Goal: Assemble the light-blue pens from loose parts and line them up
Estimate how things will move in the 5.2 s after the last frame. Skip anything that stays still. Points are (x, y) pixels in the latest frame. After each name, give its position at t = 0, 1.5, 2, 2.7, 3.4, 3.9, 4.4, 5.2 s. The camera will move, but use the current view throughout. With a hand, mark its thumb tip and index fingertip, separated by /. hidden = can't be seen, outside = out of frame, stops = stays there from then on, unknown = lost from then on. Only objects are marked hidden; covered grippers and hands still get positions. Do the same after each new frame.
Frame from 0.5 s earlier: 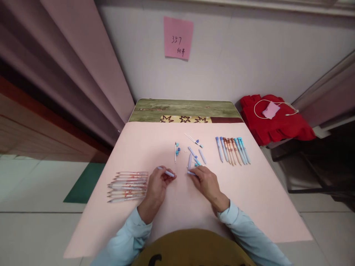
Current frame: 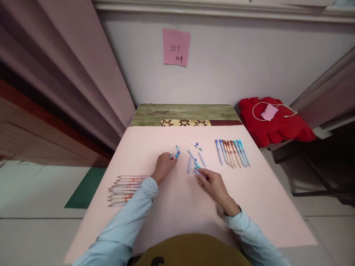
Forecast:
light-blue pen front barrel: (171, 157) (159, 167) (179, 176) (175, 165) (184, 176) (174, 172) (181, 168) (180, 171)
light-blue pen rear barrel: (200, 174) (207, 157) (205, 173) (200, 193) (199, 179) (204, 177) (204, 173) (208, 165)
white pen refill: (176, 151) (181, 163) (191, 161) (188, 190) (192, 188) (187, 169) (192, 165) (195, 168)
left hand: (175, 160)/(173, 162) (174, 167)/(172, 167) (189, 169)/(188, 171) (175, 160)/(176, 155) (179, 166)/(184, 169) (180, 172)/(179, 168) (178, 168)/(178, 168) (182, 169)/(180, 170)
right hand: (197, 175)/(194, 173) (206, 160)/(204, 156) (204, 168)/(203, 168) (188, 193)/(188, 202) (188, 177)/(191, 181) (201, 169)/(198, 172) (204, 167)/(199, 166) (212, 164)/(211, 164)

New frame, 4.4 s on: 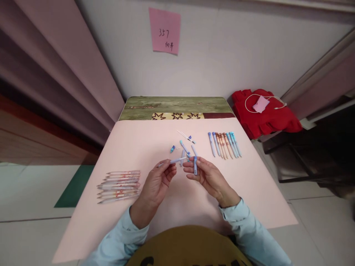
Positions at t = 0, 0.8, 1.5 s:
light-blue pen rear barrel: (195, 166) (200, 158) (193, 162)
right hand: (196, 159)/(190, 159) (203, 156)/(202, 156) (194, 163)/(196, 160)

